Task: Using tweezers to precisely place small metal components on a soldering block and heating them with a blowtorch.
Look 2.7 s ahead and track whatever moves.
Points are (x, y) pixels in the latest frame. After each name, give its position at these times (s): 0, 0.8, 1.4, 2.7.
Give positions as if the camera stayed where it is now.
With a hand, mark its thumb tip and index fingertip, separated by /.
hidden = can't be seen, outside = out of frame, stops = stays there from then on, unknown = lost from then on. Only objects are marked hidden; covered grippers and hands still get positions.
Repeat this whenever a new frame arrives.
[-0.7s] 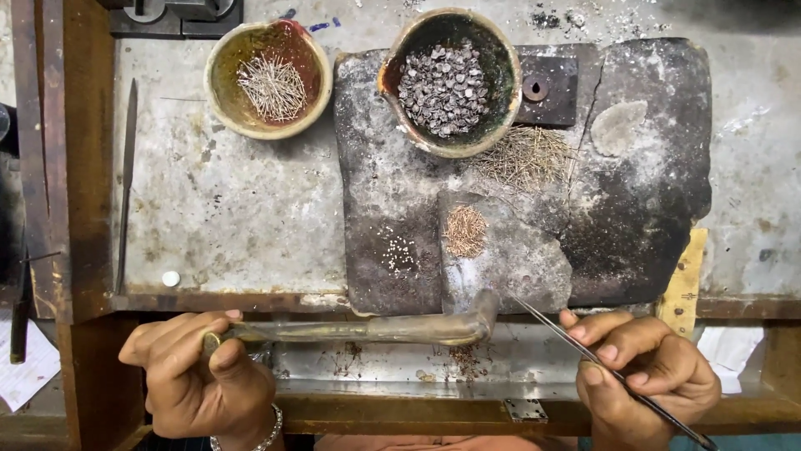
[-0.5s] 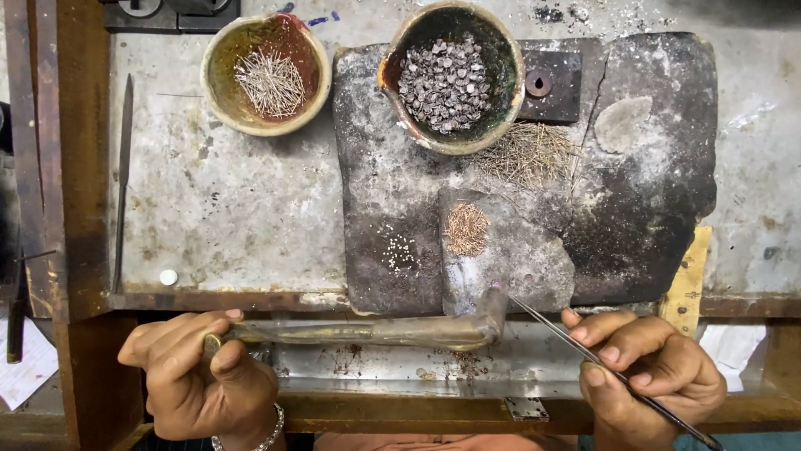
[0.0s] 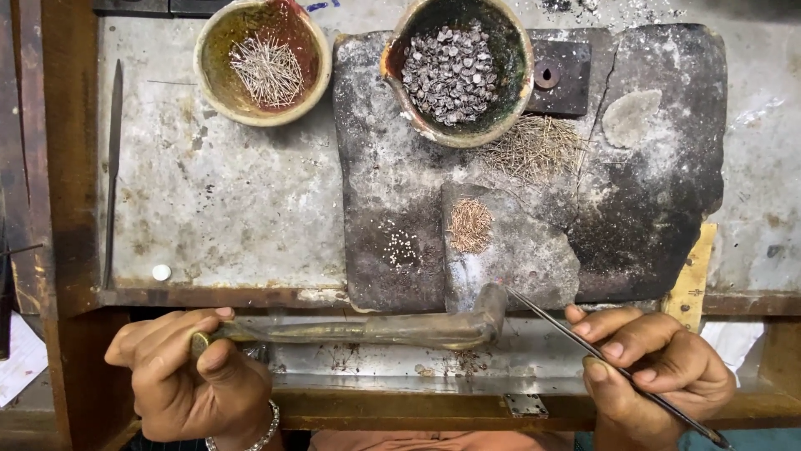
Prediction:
brass blowtorch: (360, 331) (368, 324) (369, 325) (335, 328)
left hand: (215, 346)/(207, 331) (223, 338)/(216, 324) (222, 339)/(218, 324) (184, 345)/(179, 335)

